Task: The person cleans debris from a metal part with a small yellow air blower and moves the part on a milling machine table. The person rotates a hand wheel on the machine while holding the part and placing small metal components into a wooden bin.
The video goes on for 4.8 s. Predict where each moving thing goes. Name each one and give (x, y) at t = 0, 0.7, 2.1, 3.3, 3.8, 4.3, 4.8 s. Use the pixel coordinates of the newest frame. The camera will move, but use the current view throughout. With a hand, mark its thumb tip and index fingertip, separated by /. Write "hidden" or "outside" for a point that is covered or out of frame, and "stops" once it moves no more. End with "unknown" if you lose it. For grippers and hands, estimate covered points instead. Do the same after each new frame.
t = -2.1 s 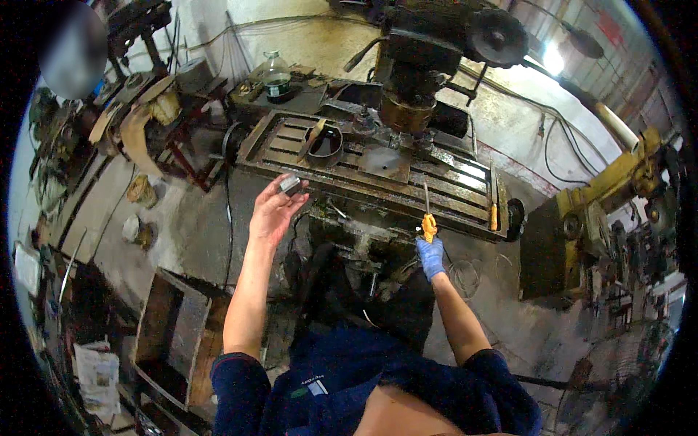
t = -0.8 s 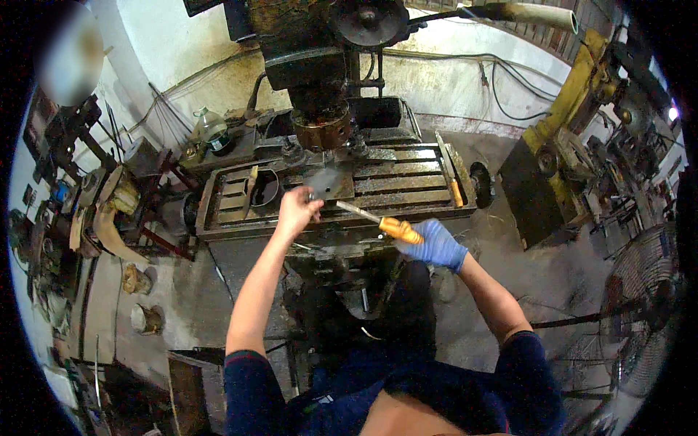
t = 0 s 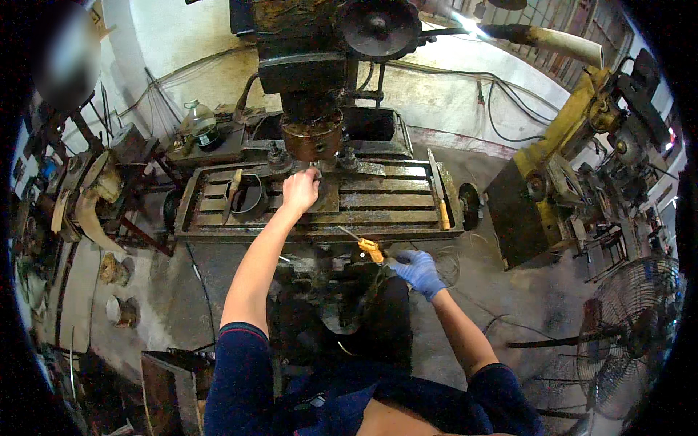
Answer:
wooden-handled oil brush: (232, 191) (232, 191) (232, 187) (315, 181) (313, 187) (305, 180) (307, 177)
long feed lever with pale pipe grip: (551, 40) (550, 42) (499, 109) (481, 132) (476, 140) (489, 140) (504, 114)
left hand: (316, 183)/(314, 175) (313, 176)/(303, 172) (222, 204)/(222, 198) (296, 189)/(298, 183) (295, 195)/(296, 189) (289, 198)/(291, 189) (291, 194)/(293, 184)
right hand: (390, 262)/(397, 255) (598, 68)/(590, 45) (560, 157)/(536, 143) (532, 184)/(508, 179) (521, 196)/(499, 188) (526, 190)/(504, 176) (550, 155)/(534, 131)

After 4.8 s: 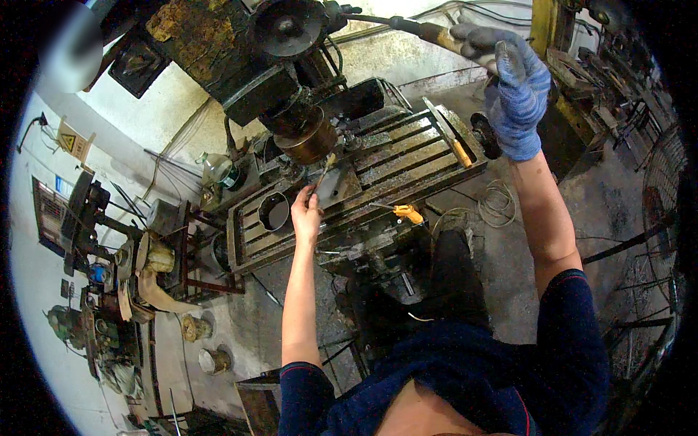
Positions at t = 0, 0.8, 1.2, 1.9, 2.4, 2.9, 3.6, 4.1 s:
yellow air blow gun: (407, 214) (407, 214) (407, 214) (397, 210) (368, 280) (374, 261) (338, 170) (378, 177)
wooden-handled oil brush: (323, 173) (316, 172) (264, 198) (266, 212) stops
long feed lever with pale pipe grip: (438, 35) hidden hidden outside stops
left hand: (315, 194)/(314, 185) (307, 189)/(306, 183) (261, 220)/(257, 212) (260, 252)/(259, 251) (308, 279)/(312, 279) (309, 285)/(310, 283) outside outside
right hand: (500, 48)/(475, 34) outside (442, 173)/(442, 157) (396, 223)/(410, 208) (382, 290)/(391, 276) (386, 282)/(391, 263) (357, 180)/(366, 173) (385, 192)/(408, 179)

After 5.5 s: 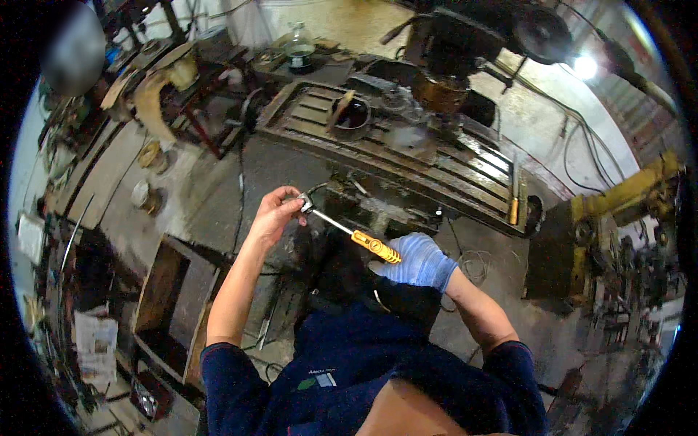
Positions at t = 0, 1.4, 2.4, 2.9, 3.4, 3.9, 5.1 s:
yellow air blow gun: (373, 245) (444, 212) stops
long feed lever with pale pipe grip: (649, 93) (649, 93) (624, 115) (601, 149) (590, 151) (582, 153) (599, 145)
small metal nut: (305, 204) (422, 131) (417, 119) (425, 122) stops
left hand: (300, 200)/(300, 195) (408, 139)/(412, 129) (420, 127)/(407, 120) (416, 127)/(403, 124) (375, 148)/(377, 140) (184, 209)/(184, 206) (190, 337)/(185, 340)
right hand: (373, 269)/(398, 264) (467, 250)/(469, 250) (672, 177)/(668, 152) (633, 215)/(614, 193) (618, 217)/(597, 200) (607, 219)/(581, 204) (628, 208)/(612, 186)

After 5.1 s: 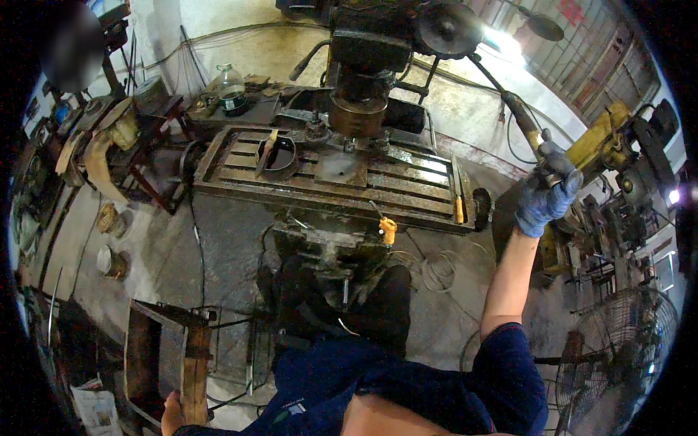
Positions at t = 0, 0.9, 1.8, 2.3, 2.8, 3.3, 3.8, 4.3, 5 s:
yellow air blow gun: (387, 229) (387, 229) (411, 203) (367, 175) (373, 251) (401, 210) (389, 228) stops
long feed lever with pale pipe grip: (527, 124) (578, 57) (578, 57) (578, 57) (578, 57) (578, 57) (578, 57) (578, 57) (526, 118)
small metal nut: hidden (139, 356) (223, 241) (221, 262) (301, 224) (344, 162) (346, 155) (350, 143) (346, 145)
left hand: (181, 396)/(176, 399) (128, 350)/(133, 349) (211, 234)/(222, 230) (211, 256)/(213, 259) (299, 216)/(294, 224) (345, 167)/(336, 161) (345, 162)/(343, 155) (347, 152)/(339, 143) (346, 151)/(333, 153)
right hand: (573, 178)/(551, 161) (540, 185)/(541, 175) (400, 222)/(416, 211) (367, 193)/(377, 193) (374, 271)/(392, 267) (390, 223)/(391, 216) (400, 239)/(407, 235) (488, 194)/(491, 186) (570, 182)/(554, 174)

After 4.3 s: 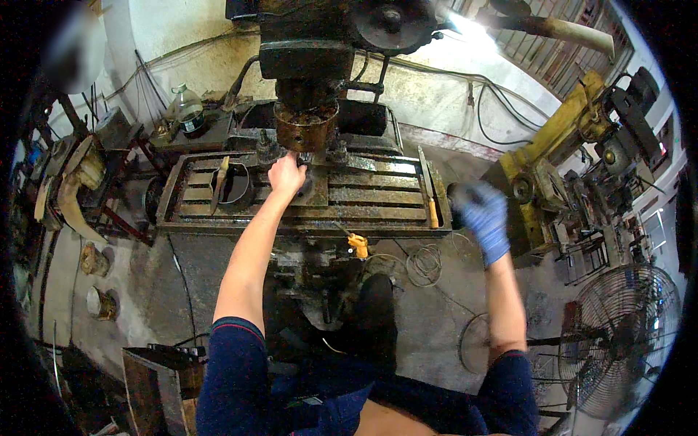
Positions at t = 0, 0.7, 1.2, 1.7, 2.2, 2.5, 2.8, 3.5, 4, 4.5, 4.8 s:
wooden-handled oil brush: (219, 180) (219, 180) (216, 181) (219, 190) (200, 209) (193, 201) (218, 194) (284, 169) (216, 176) (216, 186) (216, 186)
long feed lever with pale pipe grip: (560, 28) (497, 120) (492, 120) (506, 115) (502, 117) (503, 116) (503, 129) (495, 134) (482, 140) (476, 146) (496, 148)
left hand: (304, 167)/(294, 158) (303, 166)/(289, 170) (218, 191)/(205, 170) (210, 204)/(211, 194) (187, 226)/(192, 214) (176, 217)/(178, 209) (197, 206)/(201, 201) (273, 173)/(272, 170) (206, 188)/(206, 180) (199, 209)/(188, 197) (126, 304)/(123, 300)
right hand: (460, 198)/(462, 187) (556, 188)/(534, 178) (553, 181)/(529, 176) (564, 176)/(541, 159) (559, 175)/(540, 161) (558, 173)/(539, 159) (554, 183)/(532, 163) (545, 192)/(521, 191) (529, 196)/(500, 179) (512, 195)/(491, 180) (523, 198)/(498, 180)

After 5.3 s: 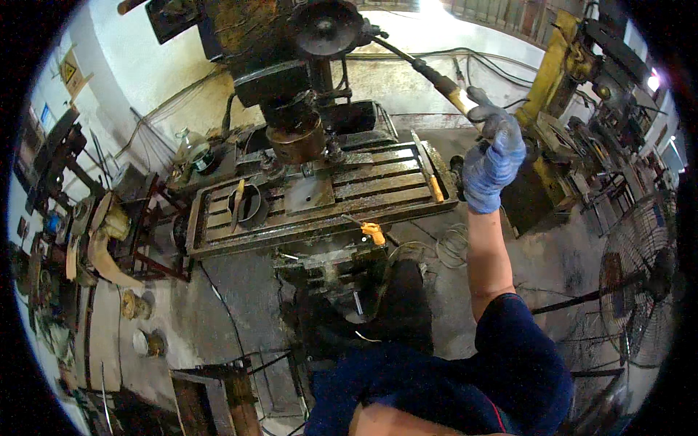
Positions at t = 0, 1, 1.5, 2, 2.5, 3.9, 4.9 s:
yellow air blow gun: (372, 232) (372, 232) (387, 225) (374, 210) (342, 190) (364, 232) (364, 232)
long feed lever with pale pipe grip: (448, 89) outside outside outside outside outside (452, 78)
small metal nut: hidden hidden (174, 331) (224, 289) (243, 292) (306, 170) (307, 171)
left hand: (227, 417)/(221, 417) (229, 426)/(231, 429) (163, 332)/(167, 324) (214, 291)/(215, 282) (236, 291)/(239, 284) (309, 179)/(306, 171) (308, 176)/(295, 176)
right hand: (503, 128)/(482, 119) (482, 139)/(479, 127) (378, 237)/(380, 236) (377, 229)/(391, 210) (344, 209)/(364, 206) (394, 237)/(403, 219) (515, 108)/(490, 101)

